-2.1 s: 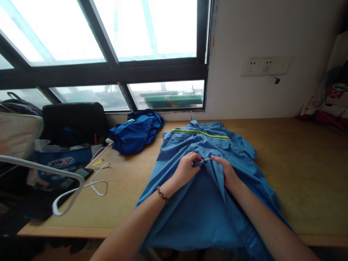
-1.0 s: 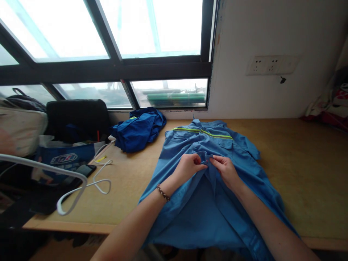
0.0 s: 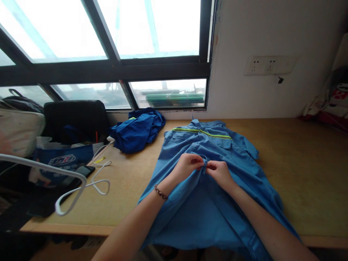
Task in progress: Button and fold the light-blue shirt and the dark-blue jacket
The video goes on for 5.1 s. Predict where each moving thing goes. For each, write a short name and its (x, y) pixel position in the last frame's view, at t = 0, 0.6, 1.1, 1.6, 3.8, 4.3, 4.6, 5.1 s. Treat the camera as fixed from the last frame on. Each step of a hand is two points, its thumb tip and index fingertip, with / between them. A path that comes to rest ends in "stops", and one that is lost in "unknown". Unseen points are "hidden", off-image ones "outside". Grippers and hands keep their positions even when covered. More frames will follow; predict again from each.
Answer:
light-blue work shirt: (209, 178) (209, 178) (209, 178) (209, 180) (217, 190) (218, 189) (215, 192) (215, 192)
left hand: (205, 164)/(205, 165) (202, 162)/(203, 167) (201, 162)/(198, 162) (203, 162)/(196, 158) (155, 158)/(159, 163) (158, 135)/(158, 130) unknown

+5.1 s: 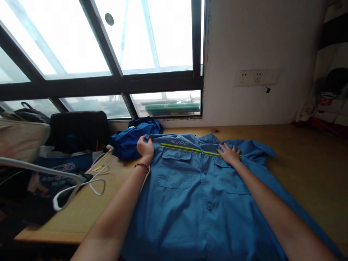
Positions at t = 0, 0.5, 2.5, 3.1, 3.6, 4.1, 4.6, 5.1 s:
left hand: (152, 140)/(147, 139) (198, 153)/(197, 147) (183, 146)/(176, 145) (183, 147)/(175, 145) (169, 141)/(165, 141) (148, 141)/(146, 142) (143, 146)/(135, 150) (159, 128)/(161, 128)
right hand: (217, 150)/(219, 145) (222, 143)/(226, 145) (274, 147)/(276, 146) (236, 148)/(237, 145) (224, 156)/(225, 149) (226, 155)/(227, 149) unknown

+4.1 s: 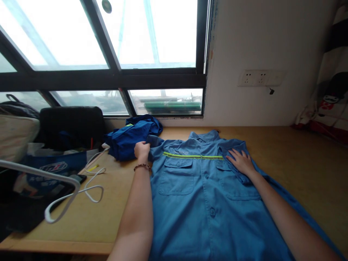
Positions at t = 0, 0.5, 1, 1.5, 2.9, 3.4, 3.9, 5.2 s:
light-blue work shirt: (212, 204) (212, 204) (212, 204) (212, 204) (217, 207) (218, 199) (209, 203) (209, 204)
left hand: (148, 141)/(145, 141) (141, 145)/(133, 150) (160, 127)/(162, 127) (171, 144)/(171, 143) (160, 157)/(164, 153) (171, 168)/(172, 172) (162, 160)/(161, 165) (170, 158)/(170, 154)

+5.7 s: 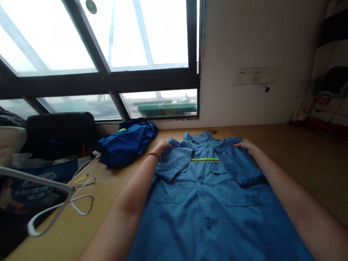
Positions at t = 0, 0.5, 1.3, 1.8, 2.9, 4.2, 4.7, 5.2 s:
light-blue work shirt: (206, 207) (203, 178) (207, 198) (211, 206) (204, 183) (231, 207) (229, 196) (231, 203)
right hand: (232, 145)/(235, 144) (237, 108)/(239, 107) (262, 174)/(256, 159) unknown

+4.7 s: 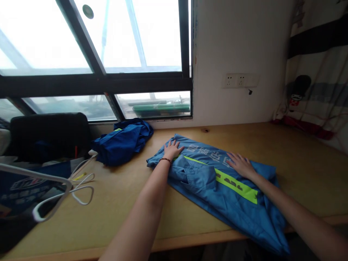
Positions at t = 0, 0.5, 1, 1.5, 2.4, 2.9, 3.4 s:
light-blue work shirt: (217, 181) (218, 182) (223, 183) (235, 180) (253, 165) (253, 161) (247, 159)
left hand: (183, 147)/(179, 142) (166, 167)/(165, 159) (175, 161)/(177, 154) (195, 144)/(198, 135) (242, 177)/(232, 159) (259, 214)/(261, 192) (131, 159)/(115, 153)
right hand: (228, 163)/(227, 154) (236, 203)/(223, 182) outside/(225, 210) (232, 186)/(229, 168) (241, 162)/(246, 152) (244, 157)/(248, 147) (223, 155)/(215, 154)

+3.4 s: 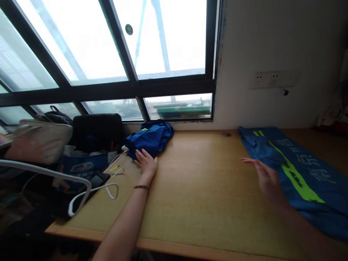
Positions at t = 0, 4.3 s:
dark-blue work jacket: (149, 140) (216, 214)
left hand: (156, 156)/(144, 149) (189, 167)/(187, 159)
right hand: (256, 163)/(244, 161) (299, 260)/(287, 242)

